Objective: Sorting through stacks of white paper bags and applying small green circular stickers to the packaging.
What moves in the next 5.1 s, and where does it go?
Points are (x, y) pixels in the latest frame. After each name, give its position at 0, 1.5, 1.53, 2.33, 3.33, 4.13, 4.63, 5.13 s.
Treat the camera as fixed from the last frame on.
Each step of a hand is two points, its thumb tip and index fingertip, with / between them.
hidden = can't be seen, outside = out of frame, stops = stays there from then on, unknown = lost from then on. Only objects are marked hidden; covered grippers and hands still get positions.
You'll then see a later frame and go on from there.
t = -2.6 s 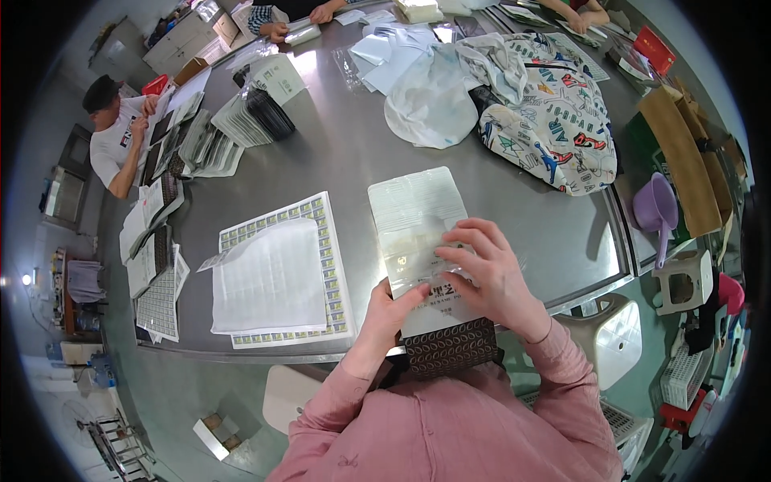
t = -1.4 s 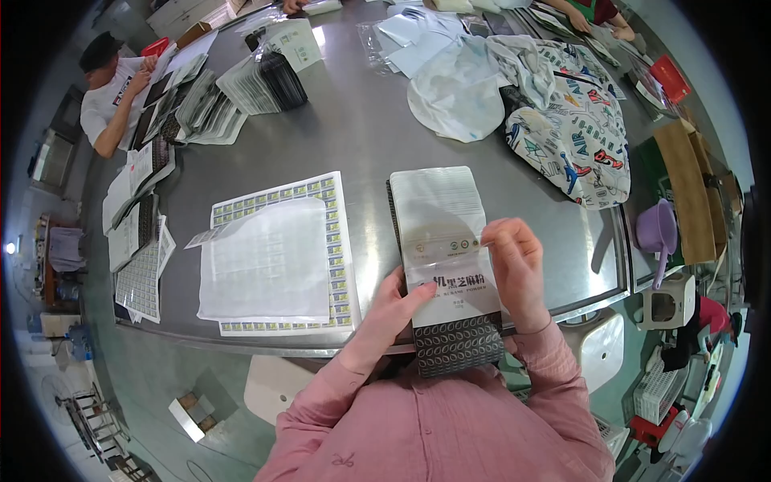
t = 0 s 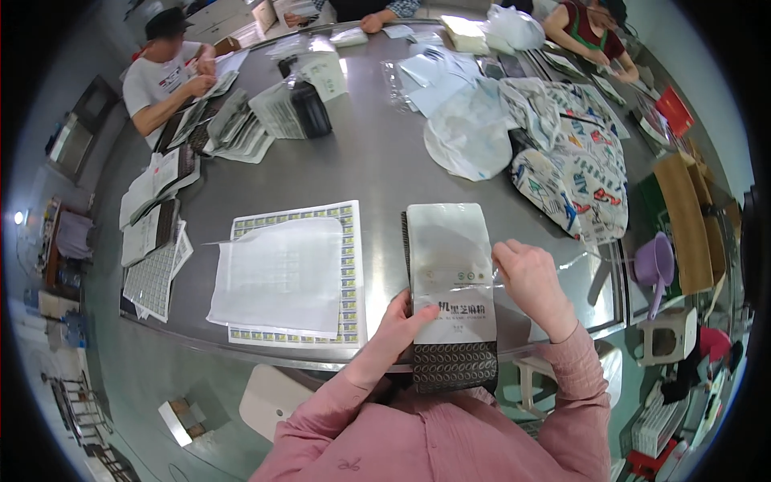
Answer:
stack of white and black paper bags: (452, 293) (446, 292) (445, 293) (447, 287) (450, 275) (442, 282) stops
clear plastic band: (482, 275) (531, 277) (533, 277) (517, 276) hidden hidden hidden hidden
white and black paper bag: (453, 312) (447, 315) (447, 315) (449, 304) (455, 293) (446, 299) stops
left hand: (437, 306)/(435, 288) (427, 307)/(427, 296) (428, 306)/(428, 295) (431, 296)/(427, 284) (438, 295)/(409, 265) (324, 323)/(331, 335) (301, 319)/(311, 333) (252, 325)/(266, 308)
right hand: (494, 273)/(493, 256) (565, 272)/(568, 270) (578, 269)/(580, 268) (517, 275)/(535, 248) (473, 279)/(488, 243) (496, 264)/(499, 229) (465, 269)/(461, 235) (350, 221)/(341, 196)

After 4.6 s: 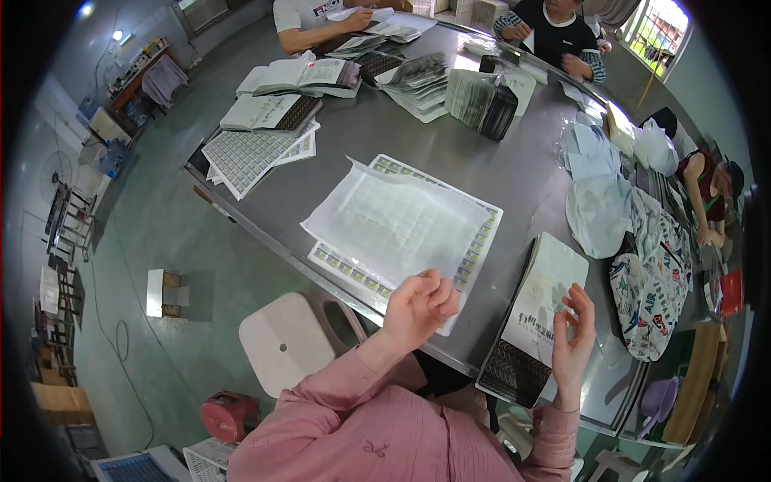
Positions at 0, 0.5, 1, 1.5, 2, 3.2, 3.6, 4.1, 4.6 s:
partly used sticker sheet: (396, 230) (396, 230) (391, 240) (410, 257) (416, 265) (485, 339) (530, 426) (511, 416) (480, 422)
left hand: (425, 278)/(420, 295) (359, 255)/(382, 248) (407, 238)/(427, 242) (435, 281)/(450, 274) (455, 315)/(467, 299) (365, 356)/(373, 280) (403, 426)/(427, 406) (466, 374)/(469, 368) (445, 360)/(448, 354)
right hand: (560, 315)/(572, 288) (497, 223)/(502, 199) (478, 286)/(468, 271) (498, 308)/(519, 255) (513, 312)/(533, 261) (589, 372)/(606, 345) outside/(610, 481) (618, 422)/(627, 400) (620, 321)/(628, 301)

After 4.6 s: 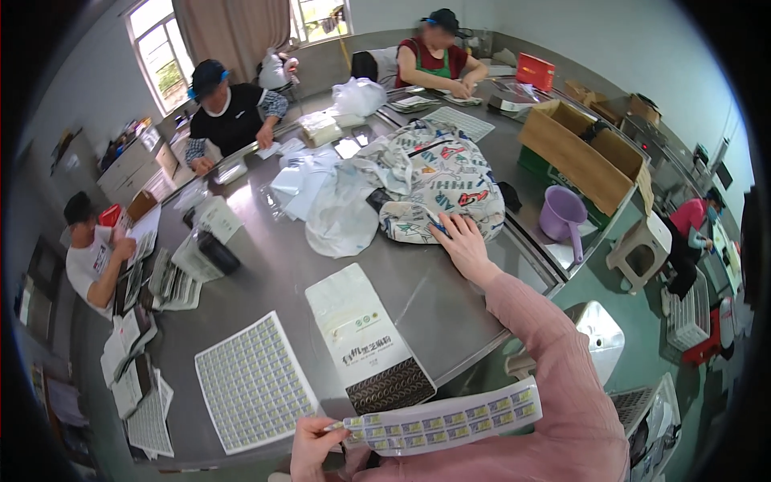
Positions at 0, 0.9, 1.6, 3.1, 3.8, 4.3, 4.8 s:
clear plastic band: (410, 301) (410, 301) (410, 291) (384, 282) stops
partly used sticker sheet: (442, 424) (470, 420) (477, 424) (438, 384) (404, 396) (396, 389) (399, 393)
white fabric backpack with colorful print: (443, 183) (459, 152) (454, 170) stops
left hand: (346, 431)/(342, 426) (362, 427)/(365, 419) (374, 421)/(379, 414) (364, 400)/(370, 392) (364, 404)/(365, 394) (362, 388)/(367, 380) (366, 387)/(369, 380)
right hand: (449, 241)/(434, 225) (484, 173)/(468, 157) (437, 269)/(424, 251) (455, 355)/(429, 327) (450, 363)/(451, 351) (388, 363)/(377, 347) (376, 345)/(375, 341)

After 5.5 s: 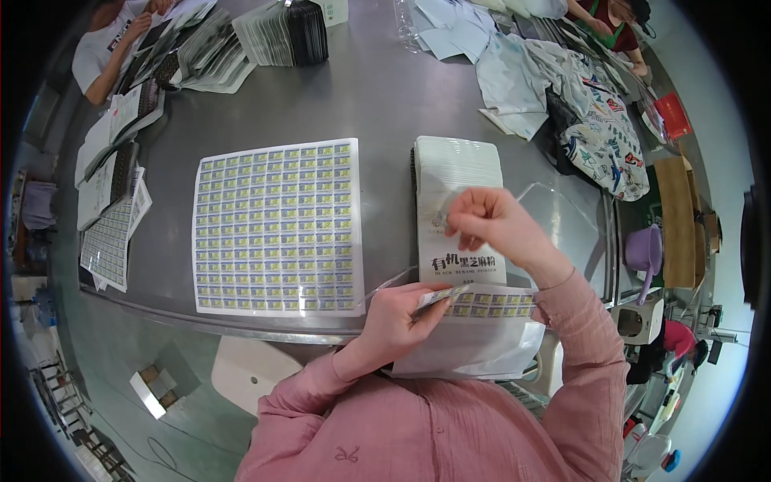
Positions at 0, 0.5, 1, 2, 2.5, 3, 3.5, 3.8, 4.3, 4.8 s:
partly used sticker sheet: (470, 325) (470, 324) (471, 325) (485, 334) (487, 333) (485, 328) (485, 328) (487, 331) (493, 335) (463, 334)
white and black paper bag: (464, 257) (464, 257) (464, 257) (512, 242) (553, 228) (553, 228) (553, 228) (553, 228) (552, 238) (573, 236)
white and black paper bag: hidden hidden hidden (480, 247) (480, 247) (480, 247) (480, 247) (472, 243) (468, 247) (461, 247)
left hand: (446, 303)/(449, 291) (449, 303)/(451, 292) (450, 304)/(451, 291) (454, 311)/(458, 309) (447, 299)/(451, 301) (455, 304)/(456, 299) (454, 305)/(457, 300) (449, 307)/(452, 300) (446, 307)/(450, 298) (410, 315)/(414, 305)
right hand: (454, 213)/(450, 215) (444, 239)/(447, 242) (450, 235)/(470, 216) (528, 259)/(537, 254) (480, 299)/(485, 288) (458, 234)/(460, 237) (452, 235)/(455, 235) (492, 224)/(511, 215) (531, 261)/(535, 228) (473, 271)/(499, 253)

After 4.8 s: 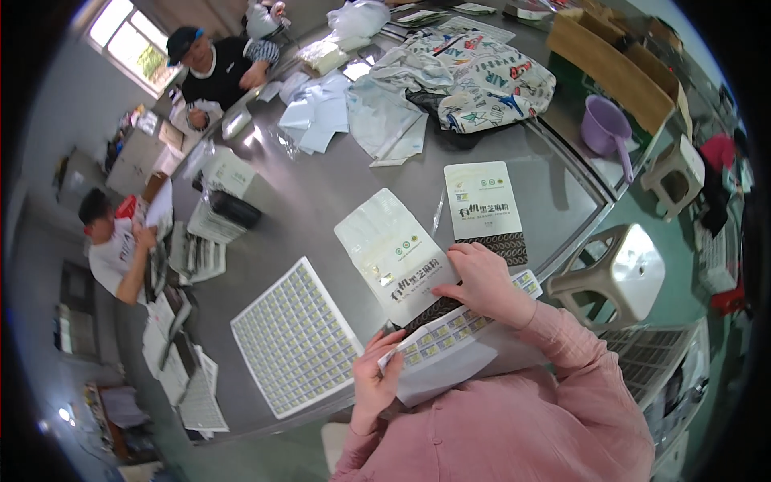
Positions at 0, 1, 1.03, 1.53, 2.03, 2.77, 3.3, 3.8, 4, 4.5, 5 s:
partly used sticker sheet: (460, 342) (473, 332) (473, 331) (472, 332) (467, 333) (469, 333) (473, 333) (477, 329) (470, 330) (432, 328) (421, 333)
white and black paper bag: (414, 281) (495, 212) (495, 212) (495, 212) (495, 212) (495, 212) (495, 212) (495, 212) hidden hidden hidden
white and black paper bag: hidden (409, 276) (409, 276) (409, 276) (409, 276) (409, 276) (410, 272) (489, 225) (487, 216) stops
left hand: (403, 353)/(405, 344) (407, 328)/(412, 325) (408, 328)/(413, 325) (415, 324)/(418, 319) (419, 327)/(422, 319) (421, 328)/(424, 319) (420, 328)/(423, 319) (404, 342)/(406, 331) (389, 346)/(393, 335) (347, 349)/(362, 343) (332, 360)/(343, 352)
right hand: (438, 290)/(453, 261) (431, 314)/(430, 300) (429, 315)/(427, 302) (400, 271)/(409, 275) (394, 274)/(405, 274) (398, 274)/(411, 261) (436, 280)/(445, 244) (519, 206)/(524, 209) (534, 173)/(538, 158) (495, 245)/(486, 213) (525, 247)/(518, 196)

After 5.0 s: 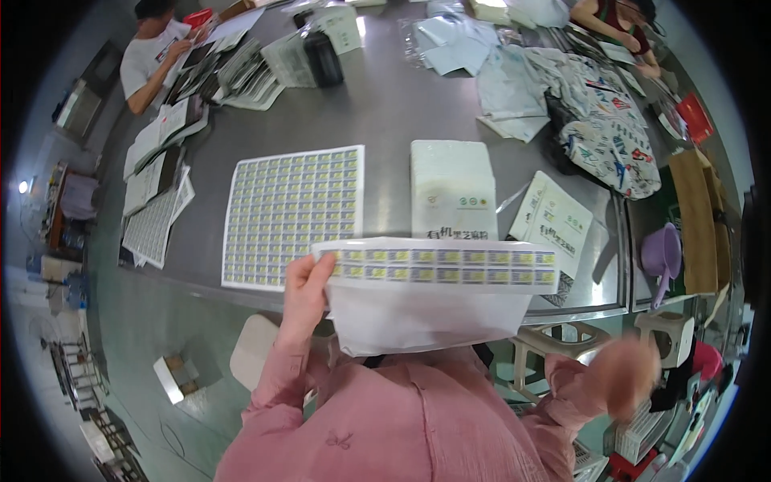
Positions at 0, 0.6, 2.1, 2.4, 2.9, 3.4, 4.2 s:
partly used sticker sheet: (431, 290) (437, 296) (394, 306) (399, 297) (399, 298) (396, 303) (395, 306)
left hand: (328, 257)/(343, 256) (335, 249)/(325, 222) (315, 266)/(316, 254) (313, 271)/(312, 258) (317, 270)/(311, 255) (315, 271)/(309, 257) (318, 277)/(314, 265)
right hand: (578, 288)/(601, 245) (525, 278)/(527, 255) (484, 282)/(486, 284) (488, 271)/(494, 249) (491, 264)/(496, 251) (488, 209)/(485, 214) (444, 217)/(448, 221)

